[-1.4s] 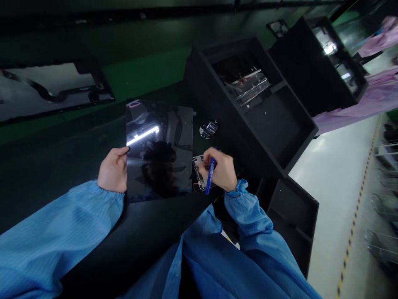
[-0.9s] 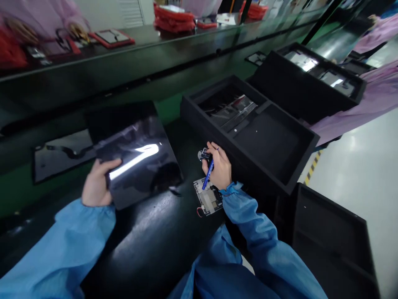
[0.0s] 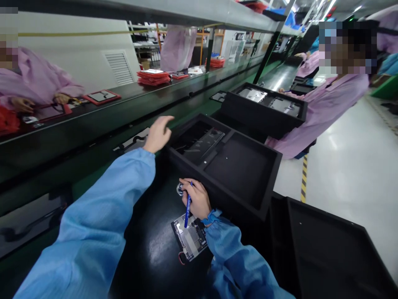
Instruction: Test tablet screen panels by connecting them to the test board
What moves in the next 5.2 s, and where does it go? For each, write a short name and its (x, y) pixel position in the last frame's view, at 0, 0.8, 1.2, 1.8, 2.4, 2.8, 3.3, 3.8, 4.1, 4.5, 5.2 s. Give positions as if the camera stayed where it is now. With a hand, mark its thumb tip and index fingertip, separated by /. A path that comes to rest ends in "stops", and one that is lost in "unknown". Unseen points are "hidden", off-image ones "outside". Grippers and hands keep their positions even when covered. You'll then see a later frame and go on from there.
tablet screen panel: (198, 140) (198, 140) (204, 130) (127, 199) (141, 224) stops
blue pen: (188, 207) (188, 210) (189, 210) (203, 258) (188, 261) (170, 256) (167, 256) (153, 206) (152, 214) (182, 225) (193, 218)
left hand: (170, 132)/(176, 121) (206, 146)/(215, 141) (199, 135)/(202, 126) (115, 206)/(113, 199) (109, 228)/(112, 223) (129, 232)/(137, 218) (128, 232)/(138, 217) (129, 232)/(138, 218) (127, 225)/(135, 212) (162, 232)/(164, 224) (171, 224)/(172, 221)
right hand: (186, 192)/(179, 191) (186, 193)/(180, 189) (186, 194)/(180, 191) (185, 250)/(183, 231) (167, 239)/(167, 231) (139, 252)/(152, 257) (145, 250)/(154, 260) (138, 202)/(143, 201) (129, 224)/(144, 210) (159, 228)/(171, 216) (177, 212)/(179, 211)

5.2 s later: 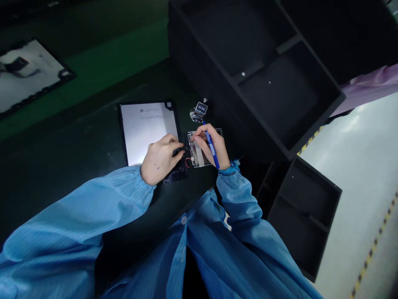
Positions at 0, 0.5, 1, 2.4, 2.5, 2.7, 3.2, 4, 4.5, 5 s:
tablet screen panel: (151, 140) (151, 140) (151, 140) (150, 146) (142, 147) (181, 138) (158, 139) (147, 137) stops
blue pen: (211, 147) (211, 147) (210, 148) (191, 167) (190, 168) (221, 142) (208, 144) (218, 149) (218, 147) (183, 155)
left hand: (184, 149)/(184, 146) (183, 149)/(184, 147) (184, 150)/(184, 148) (100, 135)/(119, 134) (98, 127)/(122, 128) (144, 116)/(167, 118) (118, 123)/(139, 124) (106, 124)/(127, 121) (107, 122)/(130, 122) (110, 125)/(133, 122)
right hand: (194, 136)/(196, 136) (194, 137)/(195, 137) (194, 138)/(195, 137) (183, 183)/(174, 133) (182, 184)/(173, 134) (193, 132)/(189, 104) (185, 124)/(177, 111) (211, 138)/(209, 146) (212, 136)/(209, 142) (170, 146)/(185, 106)

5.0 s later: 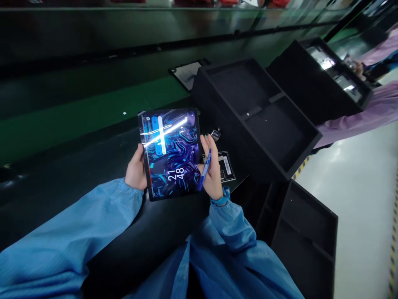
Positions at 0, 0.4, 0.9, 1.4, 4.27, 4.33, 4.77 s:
tablet screen panel: (172, 154) (172, 155) (178, 159) (182, 162) (181, 166) stops
blue pen: (205, 170) (203, 171) (221, 136) (225, 174) (243, 134) (251, 137) (188, 169)
left hand: (143, 143)/(159, 141) (143, 143)/(159, 142) (147, 145)/(162, 145) (152, 147)/(168, 152) (156, 148)/(165, 153) (156, 149)/(165, 154) (157, 148)/(169, 150)
right hand: (194, 162)/(209, 134) (187, 165)/(208, 137) (207, 119)/(209, 127) (204, 157)/(209, 164) (239, 115)/(228, 113) (249, 116)/(238, 113) (179, 190)/(168, 157)

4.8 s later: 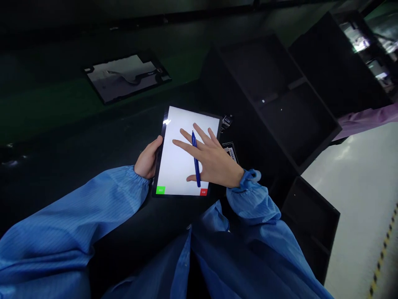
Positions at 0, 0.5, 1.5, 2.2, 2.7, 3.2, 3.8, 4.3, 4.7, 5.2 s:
tablet screen panel: (186, 153) (185, 148) (178, 138) (170, 134) (170, 135) outside (155, 66) (55, 90) stops
blue pen: (196, 159) (240, 162) (232, 157) (214, 161) (233, 140) (275, 143) (359, 264) (273, 244) (311, 207) (287, 167)
black foam tray: (275, 98) (275, 98) (275, 98) (275, 98) (275, 98) (275, 98) (366, 152) (327, 262) (324, 250) (324, 250)
left hand: (163, 135)/(176, 138) (156, 132)/(165, 139) (149, 128)/(160, 131) (140, 124)/(144, 122) (157, 128)/(154, 122) (138, 19)/outside (157, 82)/(159, 71) (234, 95)/(242, 89) (263, 131)/(262, 119) (271, 132)/(265, 121)
right hand: (186, 179)/(176, 145) (227, 149)/(222, 146) (225, 148)/(221, 147) (207, 161)/(210, 158) (223, 137)/(227, 121) (263, 132)/(274, 116) (340, 225)/(365, 222) (280, 240)/(284, 242) (322, 193)/(320, 179) (291, 157)/(296, 148)

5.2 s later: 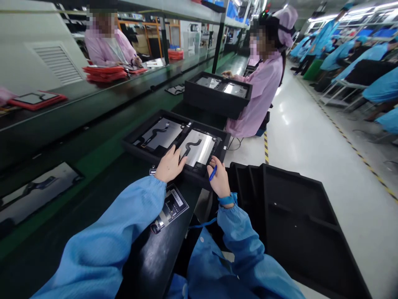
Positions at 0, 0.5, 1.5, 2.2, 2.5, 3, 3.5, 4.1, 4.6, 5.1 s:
tablet screen panel: (198, 149) (199, 149) (171, 136) (117, 216) (119, 213) stops
blue pen: (213, 173) (214, 173) (213, 198) (171, 217) (149, 227) (140, 226) (141, 213) (114, 204) (152, 196) (168, 201)
left hand: (185, 158)/(181, 151) (189, 161)/(187, 159) (152, 153)/(152, 144) (96, 235)/(91, 220) (98, 227)/(98, 208) (107, 228)/(108, 209) (106, 229)/(105, 208) (91, 226)/(93, 207) (139, 214)/(143, 208) (147, 210)/(150, 207)
right hand: (208, 166)/(210, 156) (210, 166)/(211, 154) (199, 188)/(200, 175) (155, 208)/(150, 201) (119, 226)/(129, 227) (115, 234)/(127, 237) (113, 216)/(124, 216) (86, 217)/(109, 199) (130, 210)/(145, 197) (158, 194)/(153, 194)

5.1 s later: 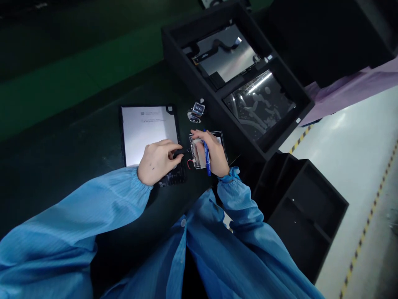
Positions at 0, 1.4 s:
right hand: (198, 141)/(191, 139) (191, 147)/(190, 138)

